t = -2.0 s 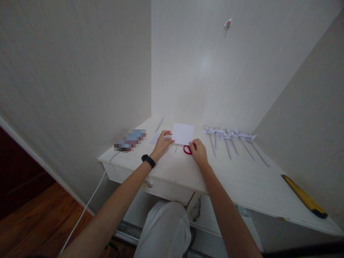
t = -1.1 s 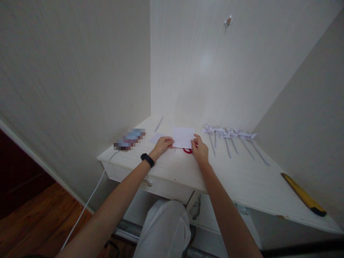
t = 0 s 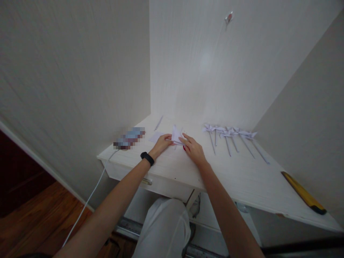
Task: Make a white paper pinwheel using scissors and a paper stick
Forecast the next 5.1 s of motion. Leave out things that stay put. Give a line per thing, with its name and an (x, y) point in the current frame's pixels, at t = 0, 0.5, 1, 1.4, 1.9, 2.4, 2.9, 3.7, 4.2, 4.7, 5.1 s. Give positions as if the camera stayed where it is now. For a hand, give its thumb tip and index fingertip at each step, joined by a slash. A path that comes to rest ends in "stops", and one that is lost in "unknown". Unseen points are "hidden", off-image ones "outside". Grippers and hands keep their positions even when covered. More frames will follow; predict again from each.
white sheet of paper: (177, 137) (177, 137) (177, 137) (178, 138) (181, 139) stops
left hand: (174, 143)/(176, 137) (174, 136)/(175, 138) (176, 142)/(176, 139) (176, 144)/(177, 140) (178, 147)/(179, 142) (177, 147)/(178, 143) (177, 146)/(178, 144) stops
right hand: (187, 146)/(179, 138) (186, 146)/(179, 139) (186, 147)/(178, 139) (183, 145)/(183, 135) (184, 144)/(184, 137) stops

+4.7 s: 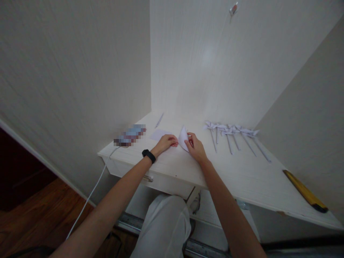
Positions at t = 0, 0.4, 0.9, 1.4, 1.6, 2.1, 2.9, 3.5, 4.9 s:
right hand: (185, 141)/(186, 134) (183, 142)/(186, 135) (184, 142)/(186, 136) (185, 142)/(187, 142) stops

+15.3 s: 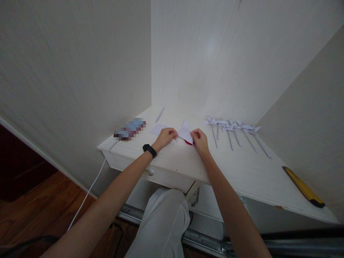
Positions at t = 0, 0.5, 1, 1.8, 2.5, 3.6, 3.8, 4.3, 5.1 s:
white sheet of paper: (185, 133) (186, 134) (187, 136) (187, 137) (188, 139) (189, 141) (189, 141) stops
left hand: (177, 134)/(178, 137) (179, 136)/(179, 138) (179, 136)/(179, 139) (179, 137)/(179, 139) (180, 138)/(180, 141) (181, 140)/(180, 142) (181, 140)/(180, 142) (182, 142)/(181, 144) (182, 143)/(181, 145)

